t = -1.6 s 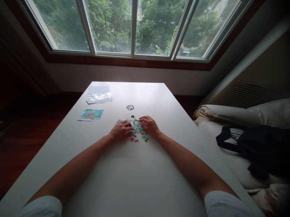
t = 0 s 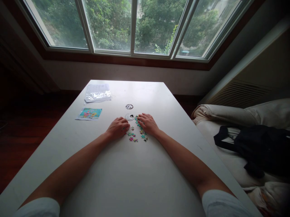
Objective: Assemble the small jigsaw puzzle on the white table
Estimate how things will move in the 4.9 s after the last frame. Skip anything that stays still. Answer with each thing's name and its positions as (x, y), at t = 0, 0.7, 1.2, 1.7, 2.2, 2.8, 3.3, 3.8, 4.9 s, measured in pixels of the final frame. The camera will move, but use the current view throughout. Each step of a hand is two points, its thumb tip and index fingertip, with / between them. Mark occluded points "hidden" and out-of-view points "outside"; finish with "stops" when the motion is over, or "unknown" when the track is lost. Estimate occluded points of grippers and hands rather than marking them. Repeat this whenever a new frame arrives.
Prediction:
right hand: (138, 122)/(136, 119) (138, 122)/(135, 118) (139, 121)/(135, 117) (139, 121)/(135, 117) (139, 120)/(136, 116) (141, 118)/(138, 114) (138, 125)/(137, 126) (136, 127)/(135, 129) (135, 126)/(131, 125)

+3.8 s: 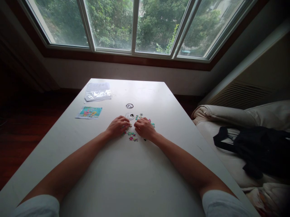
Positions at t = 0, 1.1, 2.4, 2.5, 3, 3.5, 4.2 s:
left hand: (128, 126)/(131, 126) (129, 127)/(131, 127) (130, 128)/(133, 129) (130, 128)/(133, 128) (130, 129)/(133, 128) (130, 129)/(134, 128) (132, 131)/(135, 127)
right hand: (136, 127)/(136, 128) (136, 125)/(132, 125) (135, 127)/(135, 126) (135, 127)/(134, 125) (135, 127)/(133, 125) (135, 126)/(134, 126) (145, 119)/(144, 116)

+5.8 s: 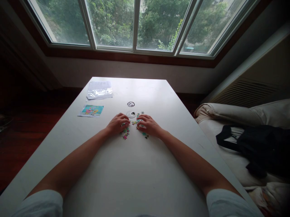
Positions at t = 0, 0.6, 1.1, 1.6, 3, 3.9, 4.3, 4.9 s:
left hand: (129, 124)/(130, 124) (131, 127)/(135, 125) stops
right hand: (138, 128)/(138, 127) (135, 127)/(136, 125) (136, 127)/(137, 125) (137, 127)/(136, 126) (141, 122)/(139, 122) (153, 114)/(151, 114) (153, 121)/(153, 119) (154, 128)/(152, 125)

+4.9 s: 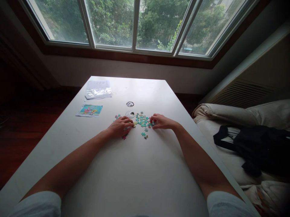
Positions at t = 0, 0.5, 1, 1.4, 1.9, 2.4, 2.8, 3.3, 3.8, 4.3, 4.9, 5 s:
yellow-green jigsaw piece: hidden hidden hidden (149, 121) (149, 120) (141, 122) (138, 123) (135, 122) (132, 123) stops
left hand: (130, 129)/(135, 126) (130, 129)/(135, 126) (130, 129)/(135, 126) (130, 129)/(135, 126) (130, 130)/(136, 126) (131, 126)/(135, 123) (134, 124)/(135, 124) (132, 122)/(133, 124) (131, 122)/(130, 124) (131, 122)/(129, 123) (130, 124)/(131, 124) (130, 125)/(131, 124)
right hand: (154, 128)/(152, 125) (152, 125)/(149, 123) (152, 124)/(150, 123) (152, 124)/(149, 122) (152, 124)/(150, 123) (142, 124)/(141, 125) (139, 123)/(139, 122) (138, 122)/(137, 122) (136, 126)/(134, 124) stops

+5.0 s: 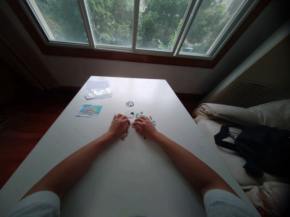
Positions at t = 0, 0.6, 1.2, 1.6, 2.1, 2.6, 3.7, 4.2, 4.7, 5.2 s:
teal jigsaw piece: hidden hidden hidden hidden hidden hidden (144, 120) (143, 119) (140, 120) (135, 122)
right hand: (135, 127)/(133, 126) (136, 126)/(133, 125) (142, 120)/(138, 115) (143, 119)/(140, 117) (144, 119)/(142, 119) (145, 119)/(144, 119) (145, 121)/(144, 121) (145, 121)/(143, 120) (141, 120)/(139, 119) (140, 123)/(135, 122)

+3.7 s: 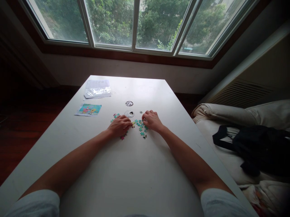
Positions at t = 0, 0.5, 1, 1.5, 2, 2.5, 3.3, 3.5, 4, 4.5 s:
teal jigsaw piece: (143, 119) (142, 118) (139, 119) (135, 122) (133, 122) (134, 122) (135, 123) (134, 121) (136, 123) (136, 124)
right hand: (144, 121)/(143, 120) (144, 120)/(142, 119) (140, 119)/(138, 118) (139, 122)/(134, 122) (136, 124)/(133, 125) (136, 124)/(134, 122) (138, 123)/(135, 124) (137, 122)/(133, 121) (134, 127)/(135, 124) (134, 126)/(135, 124)

